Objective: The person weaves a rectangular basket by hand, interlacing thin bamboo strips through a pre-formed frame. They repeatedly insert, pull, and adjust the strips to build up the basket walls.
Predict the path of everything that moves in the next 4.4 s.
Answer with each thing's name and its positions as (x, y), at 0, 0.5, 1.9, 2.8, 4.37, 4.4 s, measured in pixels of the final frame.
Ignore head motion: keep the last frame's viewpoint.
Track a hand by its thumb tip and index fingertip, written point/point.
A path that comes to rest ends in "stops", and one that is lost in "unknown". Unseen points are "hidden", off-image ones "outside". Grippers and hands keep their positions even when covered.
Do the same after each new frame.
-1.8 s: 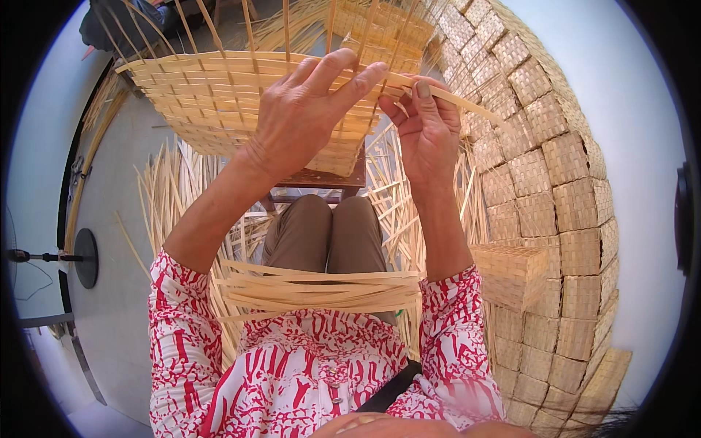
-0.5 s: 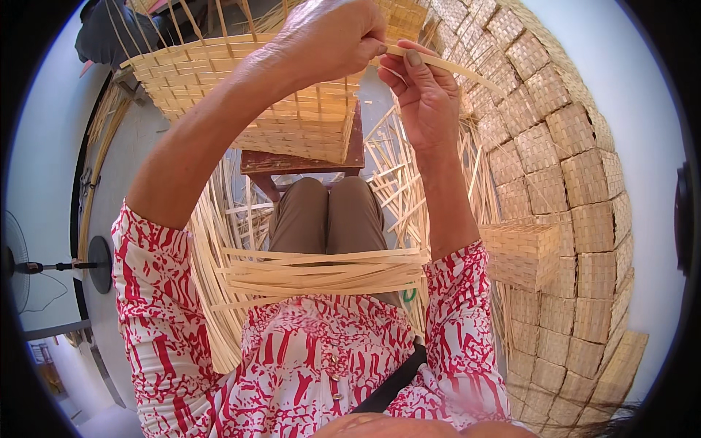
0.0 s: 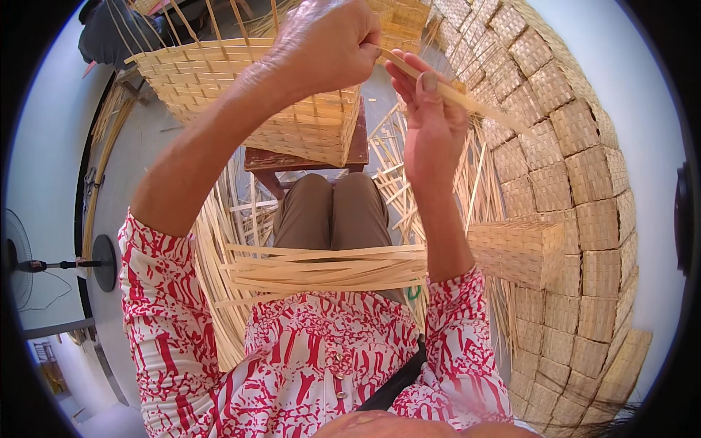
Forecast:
partly woven bamboo basket: (268, 101) (266, 106) (254, 101) (274, 94) (287, 93) (285, 94)
thin bamboo weaving strip: (414, 73) (386, 65) hidden hidden hidden hidden
left hand: (372, 49)/(365, 46) (360, 66)/(357, 66) (349, 98)/(329, 73) (321, 147)/(302, 124) (196, 117)/(219, 103) (194, 119)/(217, 106)
right hand: (423, 77)/(402, 59) (425, 57)/(395, 56) (385, 64)/(352, 50) (398, 48)/(370, 38) (226, 122)/(215, 105) (231, 116)/(219, 103)

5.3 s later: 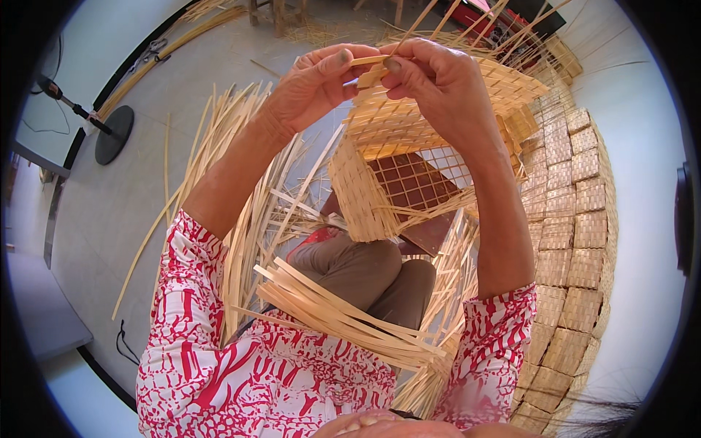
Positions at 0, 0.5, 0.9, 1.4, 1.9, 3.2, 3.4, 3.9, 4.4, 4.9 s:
partly woven bamboo basket: (427, 148) (420, 155) (422, 155) (436, 155) (438, 156) (439, 154) (443, 155) (415, 135) (417, 134) (424, 135)
thin bamboo weaving strip: (370, 60) (373, 76) (373, 74) (397, 75) (392, 96) (394, 87) (405, 79) hidden hidden hidden
left hand: (342, 51)/(372, 52) (366, 95)/(370, 76) (369, 84)/(368, 71) (390, 79)/(393, 69) (390, 84)/(394, 81) (397, 72)/(400, 56) (392, 98)/(397, 66) (344, 32)/(347, 19) (353, 15)/(355, 11) (359, 18)/(365, 16)
right hand: (392, 58)/(388, 61) (382, 75)/(381, 76) (383, 74)/(374, 67) (366, 83)/(416, 40) (367, 96)/(403, 62) (388, 109)/(439, 76) (396, 110)/(436, 82) (417, 194)/(440, 145) (416, 191)/(431, 180) (417, 192)/(428, 174)

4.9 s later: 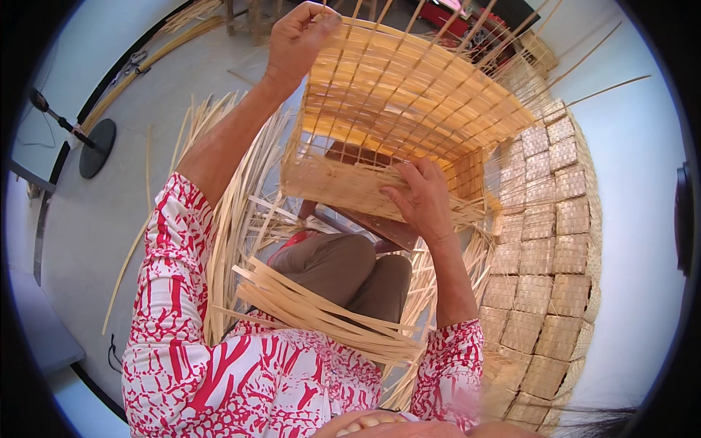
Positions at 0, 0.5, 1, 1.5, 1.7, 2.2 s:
partly woven bamboo basket: (394, 129) (401, 141) (397, 145) (414, 155) (420, 141) (457, 147)
left hand: (331, 23)/(336, 21) (363, 42)/(367, 37) (364, 31)/(362, 22) (342, 52)/(340, 38) (331, 22)/(319, 11) (548, 126)/(566, 106)
right hand: (392, 185)/(401, 167) (394, 16)/(395, 20) (411, 20)/(404, 14) (462, 214)/(470, 200) (429, 209)/(442, 200) (497, 189)/(496, 181)

